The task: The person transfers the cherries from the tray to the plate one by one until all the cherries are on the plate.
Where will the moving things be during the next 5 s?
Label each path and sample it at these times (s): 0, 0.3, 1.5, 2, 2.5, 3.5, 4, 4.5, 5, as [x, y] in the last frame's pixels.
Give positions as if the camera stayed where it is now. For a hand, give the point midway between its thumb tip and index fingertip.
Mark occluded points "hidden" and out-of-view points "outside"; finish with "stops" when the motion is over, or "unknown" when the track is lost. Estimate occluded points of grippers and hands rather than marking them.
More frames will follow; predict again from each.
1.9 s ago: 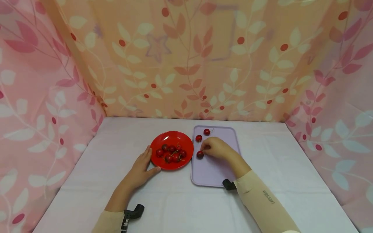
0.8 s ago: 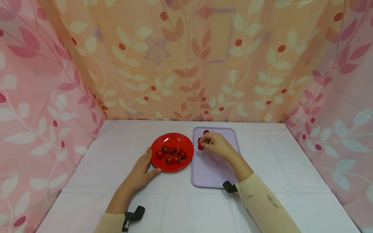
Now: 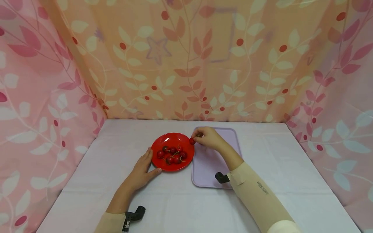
red cherry with stem: [192, 141] [189, 140] [175, 146] stops
right hand: [193, 139] [189, 138] [175, 144] [177, 141] [190, 134] [213, 128] [214, 131] [214, 133] [214, 134]

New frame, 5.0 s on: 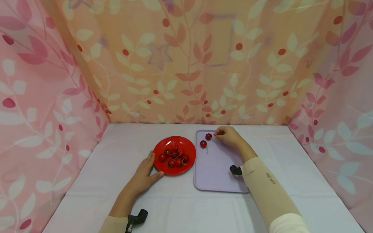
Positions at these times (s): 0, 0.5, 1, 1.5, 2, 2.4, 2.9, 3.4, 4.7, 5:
red cherry with stem: [209, 137] [215, 139] [210, 138] [202, 137] [193, 137] [187, 143] [184, 146] stops
right hand: [215, 137] [214, 134] [210, 133] [202, 132] [193, 133] [186, 138] [181, 143] [180, 144] [198, 141] [203, 143]

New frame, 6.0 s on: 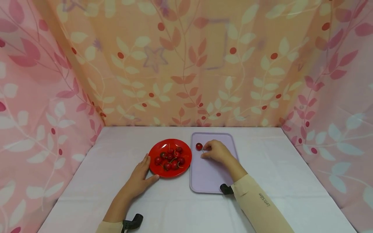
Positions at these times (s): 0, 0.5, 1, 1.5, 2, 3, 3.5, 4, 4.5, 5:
red cherry with stem: [199, 147] [197, 146] [197, 149] [197, 150] [197, 150] [202, 147] [198, 146] [192, 150] [185, 153] [182, 154]
right hand: [202, 154] [205, 152] [206, 150] [207, 150] [205, 145] [203, 142] [200, 140] [192, 144] [185, 148] [182, 150]

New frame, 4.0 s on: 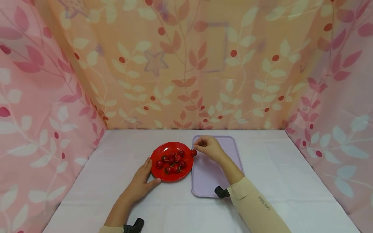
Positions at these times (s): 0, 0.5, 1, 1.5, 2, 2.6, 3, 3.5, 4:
red cherry with stem: [193, 153] [186, 156] stops
right hand: [193, 147] [186, 151] [183, 153] [183, 153] [185, 151] [192, 155] [201, 159] [211, 164] [218, 162]

